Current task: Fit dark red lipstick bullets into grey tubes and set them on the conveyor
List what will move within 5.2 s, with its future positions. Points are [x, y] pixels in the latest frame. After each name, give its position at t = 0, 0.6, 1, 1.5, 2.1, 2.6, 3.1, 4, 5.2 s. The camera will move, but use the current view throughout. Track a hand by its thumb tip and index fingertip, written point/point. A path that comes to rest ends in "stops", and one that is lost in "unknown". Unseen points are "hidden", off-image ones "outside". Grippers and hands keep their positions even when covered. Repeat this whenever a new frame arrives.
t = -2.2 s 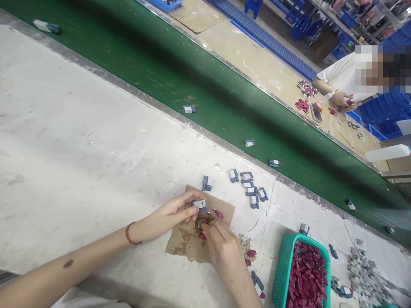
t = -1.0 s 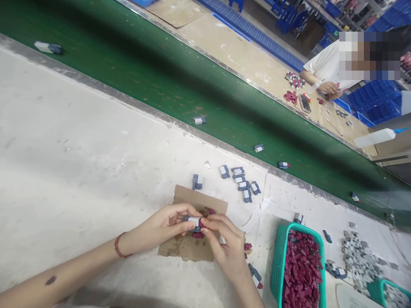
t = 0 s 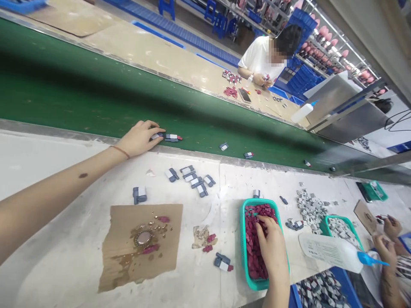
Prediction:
grey lipstick tube: [223, 146] [223, 146] [236, 154] [199, 160] [143, 211] [142, 220] [142, 227] [129, 230] [163, 132]
grey lipstick tube: [159, 135] [162, 155] [164, 167] stops
grey lipstick tube: outside outside outside outside outside outside outside outside [130, 132]
dark red lipstick bullet: hidden hidden [261, 212] [209, 216] [103, 223] [93, 220] [93, 209] [93, 213] [164, 130]
left hand: [163, 136]/[165, 134] [217, 152]/[222, 149] [237, 157]/[241, 157] [193, 162]/[195, 156] [112, 209]/[124, 198] [121, 222]/[122, 214] [130, 229]/[127, 225] [134, 232]/[136, 229] [132, 126]/[137, 127]
right hand: [259, 222]/[254, 217] [253, 218]/[248, 216] [257, 217]/[252, 213] [221, 220]/[219, 219] [144, 229]/[138, 233] [140, 230]/[131, 238] [148, 219]/[147, 217] [143, 226]/[134, 232] [250, 222]/[245, 224]

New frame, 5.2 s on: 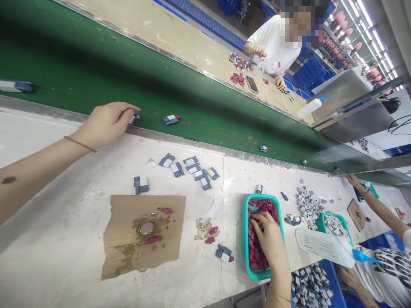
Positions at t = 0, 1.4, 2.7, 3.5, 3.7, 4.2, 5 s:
grey lipstick tube: [134, 117] [56, 203] [85, 217] [109, 225] [149, 206] [197, 126] [197, 125]
grey lipstick tube: [16, 86] [16, 86] [16, 86] [16, 86] [16, 86] [76, 129] [144, 178]
dark red lipstick bullet: hidden [111, 223] [115, 213] [121, 222] [166, 204] [201, 124] [200, 121]
left hand: [133, 111]/[139, 111] [112, 207]/[123, 194] [117, 206]/[130, 233] [140, 227]/[135, 241] [166, 212]/[169, 210] [196, 130]/[196, 123] [155, 182]/[157, 173]
right hand: [253, 217]/[247, 218] [137, 225]/[132, 230] [143, 211]/[143, 217] [144, 220]/[138, 225] [185, 215]/[176, 208] [261, 218]/[254, 212] [237, 214]/[237, 212]

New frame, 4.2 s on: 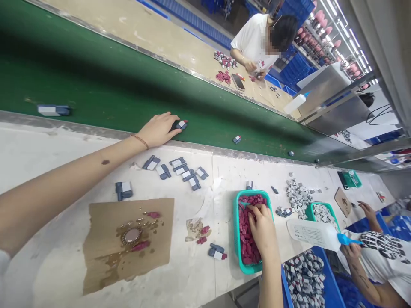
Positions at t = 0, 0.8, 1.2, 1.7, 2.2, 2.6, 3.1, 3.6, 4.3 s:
grey lipstick tube: [133, 137] [123, 181] [90, 213] [89, 215] [91, 223] [90, 225] [170, 159] [202, 128] [202, 128]
grey lipstick tube: [54, 110] [54, 110] [54, 110] [54, 110] [54, 110] [54, 110] [54, 110] [184, 133] [151, 164]
dark red lipstick bullet: [186, 122] [178, 118] stops
dark red lipstick bullet: hidden [225, 211] [135, 225] [127, 223] [123, 219] [123, 223] [185, 160] [203, 125] hidden
left hand: [181, 129]/[181, 122] [134, 184]/[138, 175] [109, 216]/[115, 202] [111, 219]/[114, 210] [116, 230]/[116, 225] [124, 231]/[117, 226] [182, 162]/[185, 159] [189, 137]/[191, 130] [152, 161]/[154, 159]
right hand: [252, 212]/[245, 207] [225, 210]/[226, 208] [136, 227]/[135, 239] [134, 220]/[135, 232] [129, 212]/[136, 218] [128, 219]/[130, 227] [213, 214]/[207, 212] [246, 209]/[242, 210] [226, 210]/[226, 205]

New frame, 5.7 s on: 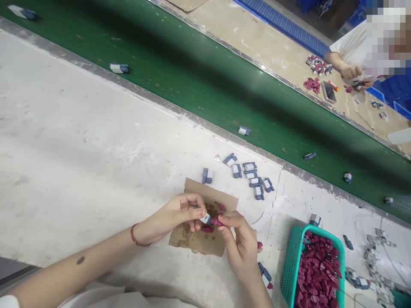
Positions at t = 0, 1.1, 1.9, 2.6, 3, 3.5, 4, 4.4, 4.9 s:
grey lipstick tube: [205, 219] [243, 201] [279, 145] stops
grey lipstick tube: [244, 131] [244, 131] [282, 155] [280, 159] [206, 186] [190, 198] [196, 205] [200, 213] [223, 209]
dark red lipstick bullet: [216, 222] [263, 211] [286, 147] stops
dark red lipstick bullet: hidden hidden [334, 268] [283, 265] [220, 230] [199, 217] [211, 216] [210, 215] [235, 214]
left hand: [209, 211]/[202, 216] [241, 206]/[242, 201] [274, 157]/[277, 153] [276, 166]/[276, 159] [213, 193]/[210, 181] [199, 200]/[197, 190] [201, 210]/[198, 204] [203, 216]/[203, 212] [216, 208]/[216, 204]
right hand: [222, 227]/[216, 222] [260, 237]/[253, 223] [316, 257]/[311, 252] [264, 236]/[261, 240] [215, 217]/[218, 219] [207, 213]/[205, 228] [221, 207]/[219, 219] [216, 208]/[212, 218] [233, 216]/[223, 212]

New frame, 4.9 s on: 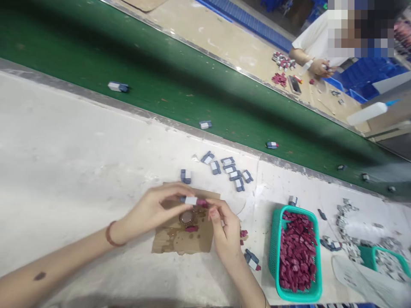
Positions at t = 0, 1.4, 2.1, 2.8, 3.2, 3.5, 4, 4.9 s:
grey lipstick tube: [189, 200] [253, 136] stops
grey lipstick tube: [205, 125] [198, 171] [173, 192] [185, 210] [189, 208] [203, 139] [278, 148] [278, 148]
grey lipstick tube: [118, 87] [118, 87] [118, 87] [118, 87] [118, 87] [118, 87] [220, 128] [172, 200]
dark red lipstick bullet: [202, 203] [259, 136] stops
dark red lipstick bullet: hidden [212, 223] [190, 215] [195, 210] [198, 208] [197, 139] [231, 143] [283, 150]
left hand: [193, 203]/[194, 200] [204, 166]/[203, 166] [180, 193]/[184, 184] [187, 211]/[194, 209] [194, 211]/[198, 210] [193, 129]/[189, 129] [221, 130]/[221, 123] [186, 208]/[178, 199]
right hand: [211, 208]/[202, 206] [210, 221]/[206, 224] [192, 214]/[186, 219] [197, 211]/[195, 212] [200, 209]/[195, 211] [239, 217]/[232, 209] [291, 231]/[284, 229] [194, 216]/[192, 228]

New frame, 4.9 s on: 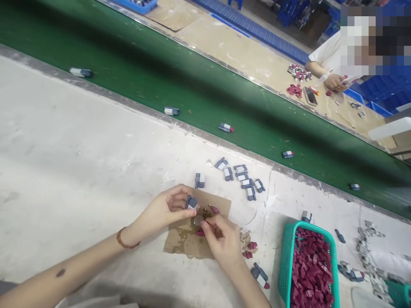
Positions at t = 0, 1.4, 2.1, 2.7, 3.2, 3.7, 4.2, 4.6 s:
grey lipstick tube: [191, 204] [196, 222] [241, 179] [268, 143] stops
grey lipstick tube: [171, 111] [171, 111] [171, 111] [229, 140] [216, 153] [197, 192] [189, 206] [187, 202]
dark red lipstick bullet: [205, 222] [208, 221] [253, 184] [274, 146] stops
dark red lipstick bullet: hidden hidden hidden hidden hidden [293, 244] [216, 213] [199, 220]
left hand: [200, 213]/[192, 202] [201, 229]/[197, 223] [241, 182]/[238, 178] [237, 143]/[232, 138] [227, 157]/[221, 151] [199, 195]/[200, 189] [197, 206]/[194, 200] [193, 206]/[193, 199]
right hand: [205, 221]/[202, 233] [213, 213]/[213, 228] [260, 222]/[249, 211] [305, 256]/[300, 250] [304, 253]/[299, 250] [293, 245]/[289, 235] [215, 214]/[216, 213] [203, 224]/[195, 225]

